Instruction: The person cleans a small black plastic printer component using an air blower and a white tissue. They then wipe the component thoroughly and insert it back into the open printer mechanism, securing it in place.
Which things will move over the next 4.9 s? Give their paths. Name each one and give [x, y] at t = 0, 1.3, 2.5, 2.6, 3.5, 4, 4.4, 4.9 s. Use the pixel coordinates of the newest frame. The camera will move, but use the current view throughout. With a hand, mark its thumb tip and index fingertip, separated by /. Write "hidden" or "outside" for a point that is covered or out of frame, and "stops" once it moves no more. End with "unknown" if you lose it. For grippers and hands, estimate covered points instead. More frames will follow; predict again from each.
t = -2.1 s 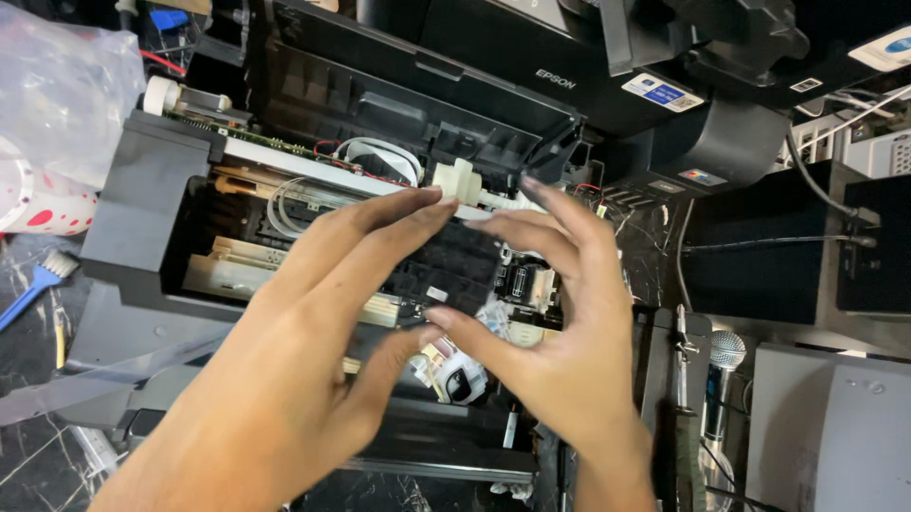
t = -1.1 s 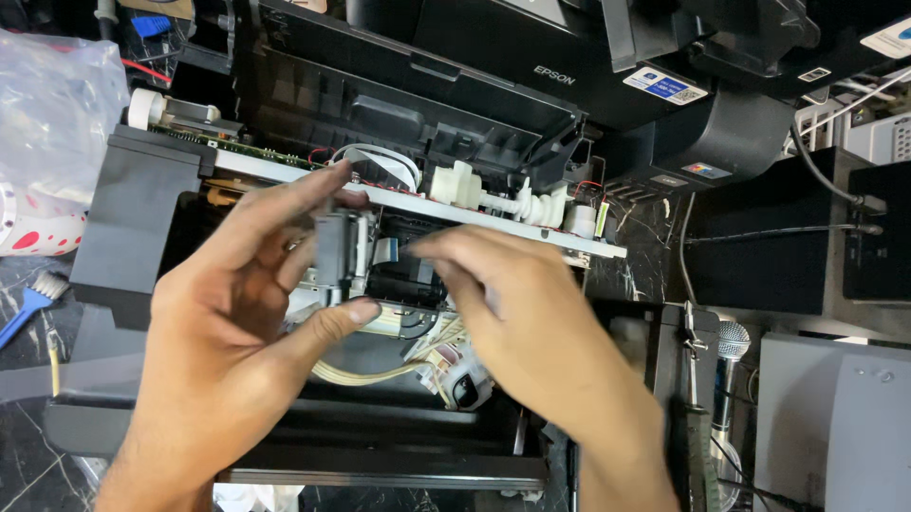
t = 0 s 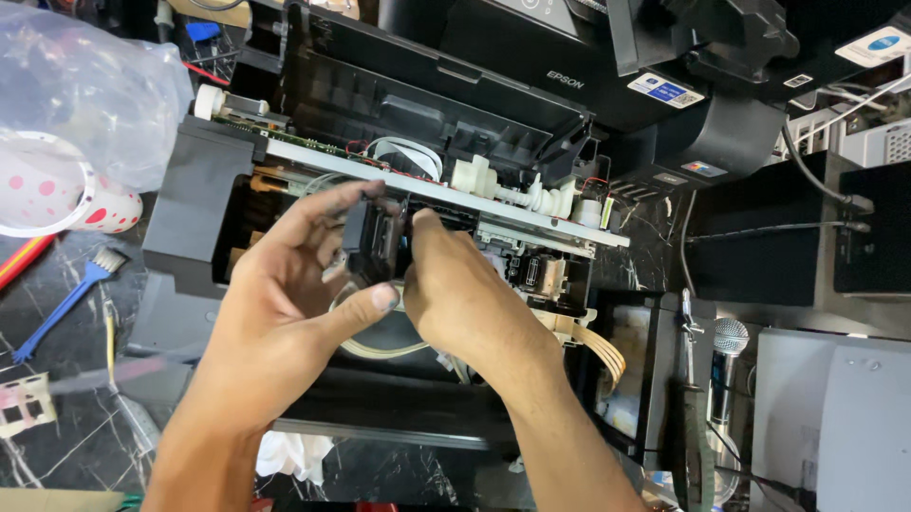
black plastic print head: [373, 242] [367, 190] [339, 215] [334, 220] [323, 247] [355, 264] [356, 261] [367, 266]
left hand: [391, 290]/[375, 189] [382, 222]/[377, 143] [354, 250]/[333, 162] [356, 257]/[332, 167] [356, 283]/[315, 185] [391, 309]/[343, 215] [393, 308]/[346, 213] [393, 315]/[362, 225]
right hand: [414, 271]/[410, 269] [415, 269]/[407, 234] [406, 246]/[399, 267] [411, 244]/[402, 235] [423, 253]/[418, 262] [423, 268]/[406, 262] [468, 246]/[459, 279] [434, 242]/[453, 260]

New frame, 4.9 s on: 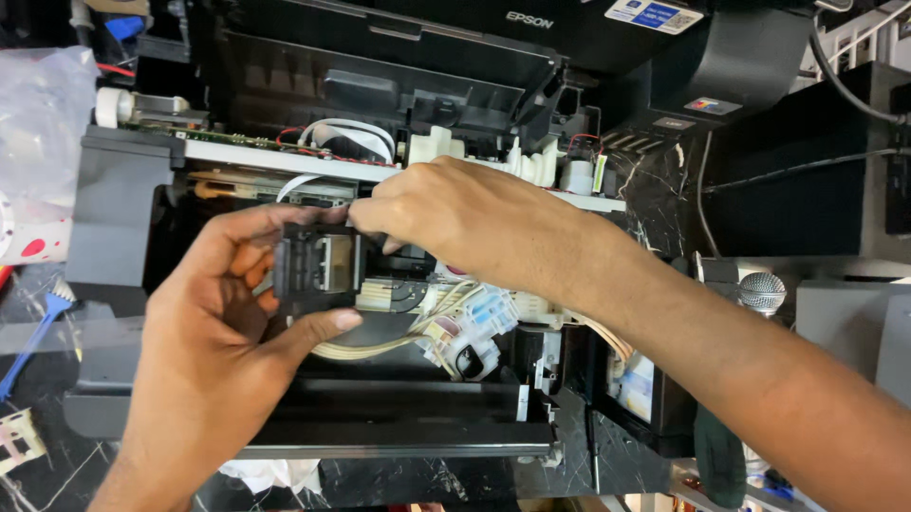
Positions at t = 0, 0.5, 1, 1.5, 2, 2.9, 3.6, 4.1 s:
black plastic print head: [319, 267] [317, 248] [328, 246] [341, 248] [335, 250] [312, 242] [275, 227] [307, 204]
white flat ribbon cable: [359, 229] [377, 237] [381, 242] [387, 240] [383, 241] [389, 237] [379, 242] hidden
left hand: [355, 317]/[308, 222] [352, 294]/[296, 205] [355, 288]/[309, 181] [372, 284]/[315, 196] [365, 284]/[310, 190] [348, 284]/[272, 188] [307, 263]/[238, 187] [335, 237]/[275, 163]
right hand: [393, 231]/[415, 250] [383, 240]/[365, 187] [399, 231]/[370, 187] [390, 243]/[376, 189] [394, 235]/[378, 182] [416, 224]/[366, 211] [401, 240]/[407, 237] [390, 234]/[422, 236]

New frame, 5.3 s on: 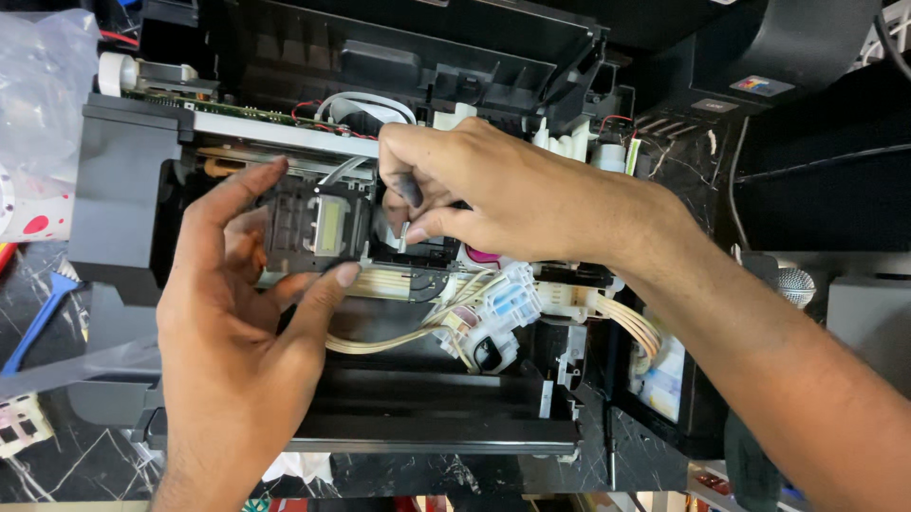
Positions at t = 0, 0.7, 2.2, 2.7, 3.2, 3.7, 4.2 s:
black plastic print head: [316, 228] [316, 232] [324, 232] [329, 233] [332, 236] stops
left hand: [348, 271]/[276, 167] [349, 274]/[275, 178] [355, 277]/[287, 179] [362, 277]/[296, 183] [365, 279]/[306, 179] [372, 286]/[308, 202] [368, 283]/[300, 201]
right hand: [411, 239]/[414, 207] [391, 243]/[390, 228] [393, 228]/[382, 163] [393, 234]/[384, 163] [392, 240]/[392, 163] [390, 239]/[393, 164] [378, 242]/[395, 172]

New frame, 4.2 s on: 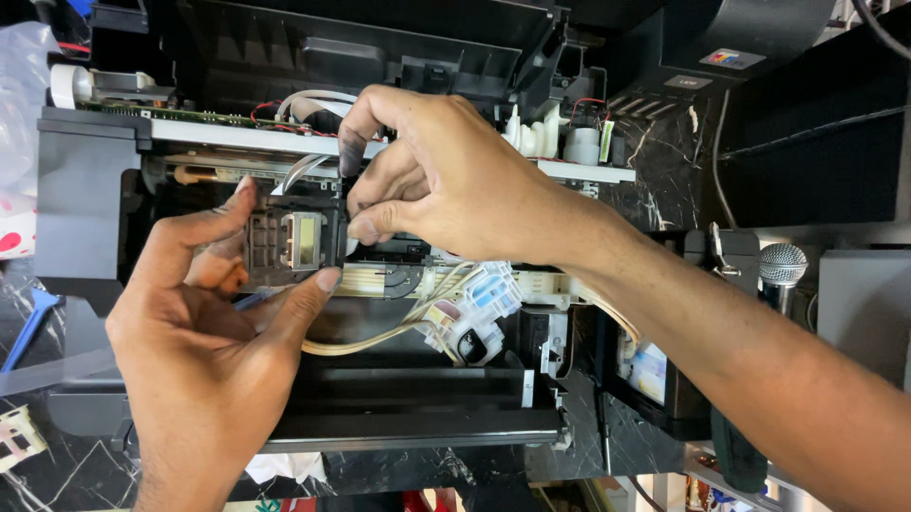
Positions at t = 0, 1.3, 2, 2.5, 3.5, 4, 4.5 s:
left hand: [336, 280]/[260, 202] [324, 281]/[265, 228] [317, 280]/[251, 227] [317, 279]/[251, 232] [313, 277]/[245, 228] [320, 276]/[249, 222] [325, 279]/[254, 218]
right hand: [341, 239]/[353, 167] [348, 222]/[353, 176] [340, 257]/[330, 160] [344, 258]/[333, 169] [347, 260]/[333, 161] [339, 247]/[328, 166] [341, 248]/[326, 173]

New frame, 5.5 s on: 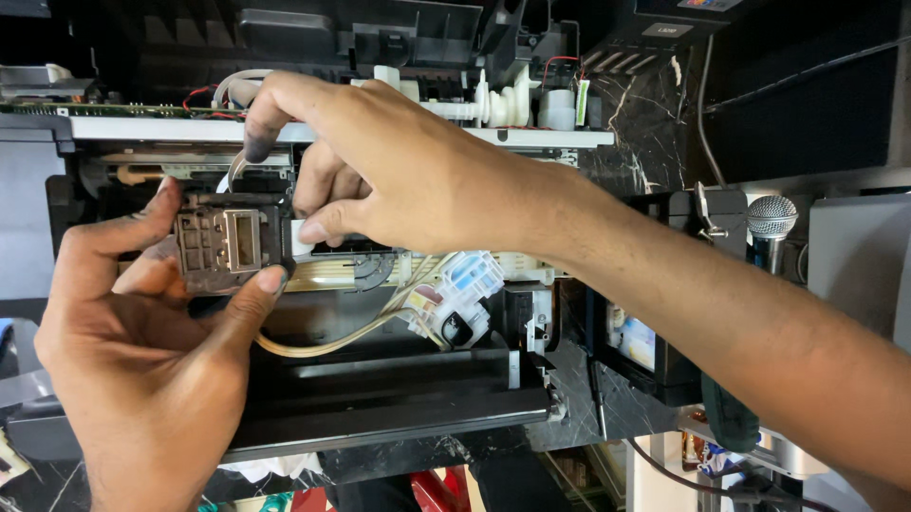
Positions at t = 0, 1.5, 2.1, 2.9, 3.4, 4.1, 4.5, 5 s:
black plastic print head: [232, 243] [236, 243] [238, 242] [227, 242] [231, 237] [237, 238] [245, 233] [337, 211]
white flat ribbon cable: [300, 236] [302, 237] [301, 233] [289, 235] [291, 239] [302, 235] [297, 209] [297, 209]
left hand: [279, 273]/[183, 213] [277, 276]/[191, 227] [280, 275]/[196, 242] [272, 271]/[177, 233] [274, 270]/[182, 197] [277, 269]/[179, 191] [303, 274]/[177, 189] [350, 274]/[224, 110]
right hand: [303, 237]/[265, 157] [306, 254]/[273, 156] [292, 249]/[267, 161] [284, 233]/[273, 147] [292, 234]/[272, 154] [298, 257]/[267, 156] [319, 201]/[313, 130] [352, 311]/[314, 114]

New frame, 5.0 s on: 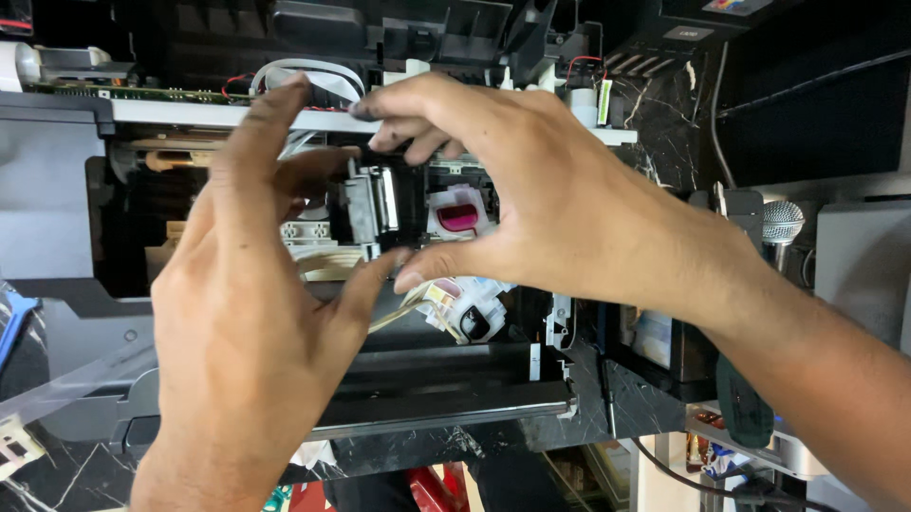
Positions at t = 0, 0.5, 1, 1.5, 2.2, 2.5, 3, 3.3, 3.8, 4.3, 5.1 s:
black plastic print head: [382, 203] [386, 205] [392, 186] [405, 181] [396, 187] [389, 194] [379, 192] [394, 196] [391, 202] [388, 194] [381, 195]
white flat ribbon cable: [342, 200] [342, 200] [342, 200] [356, 194] [353, 208] [352, 205] [355, 203] [347, 201] [358, 202] [360, 202] [339, 197]
left hand: [386, 267]/[282, 100] [403, 263]/[299, 53] [305, 254]/[285, 148] [303, 224]/[261, 171] [263, 236]/[237, 179] [266, 244]/[231, 176] [286, 236]/[223, 166] [269, 265]/[211, 152] [281, 236]/[309, 210] [286, 218]/[311, 194] [265, 219]/[277, 193]
right hand: [394, 302]/[364, 108] [385, 283]/[363, 142] [393, 256]/[382, 132] [395, 251]/[411, 126] [385, 251]/[394, 135] [381, 257]/[400, 140] [374, 254]/[383, 144] [387, 258]/[398, 144] [383, 264]/[390, 155] [380, 258]/[388, 150] [376, 250]/[387, 143]

